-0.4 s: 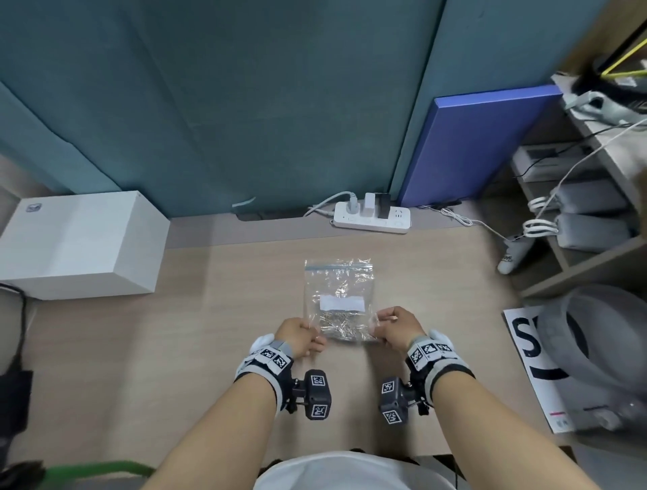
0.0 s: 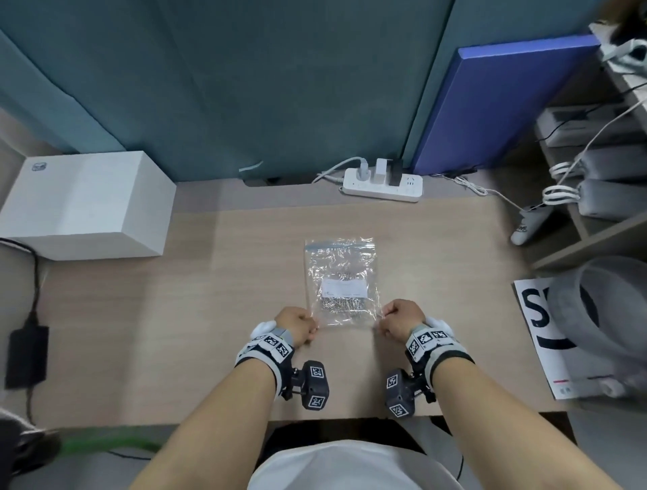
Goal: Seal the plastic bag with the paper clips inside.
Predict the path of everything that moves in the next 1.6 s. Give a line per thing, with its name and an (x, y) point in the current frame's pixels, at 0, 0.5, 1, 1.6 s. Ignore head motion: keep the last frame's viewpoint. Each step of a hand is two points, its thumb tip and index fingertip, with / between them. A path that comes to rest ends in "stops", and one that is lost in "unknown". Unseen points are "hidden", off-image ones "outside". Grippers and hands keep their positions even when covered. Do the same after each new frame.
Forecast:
clear zip bag of paper clips: (343, 283) (339, 293) (331, 295) (328, 300)
left hand: (311, 325)/(314, 331) (309, 323)/(308, 331) (285, 321)/(292, 318) (289, 326)/(289, 331)
right hand: (380, 335)/(383, 323) (374, 334)/(386, 325) (376, 331)/(368, 323) (378, 332)/(369, 325)

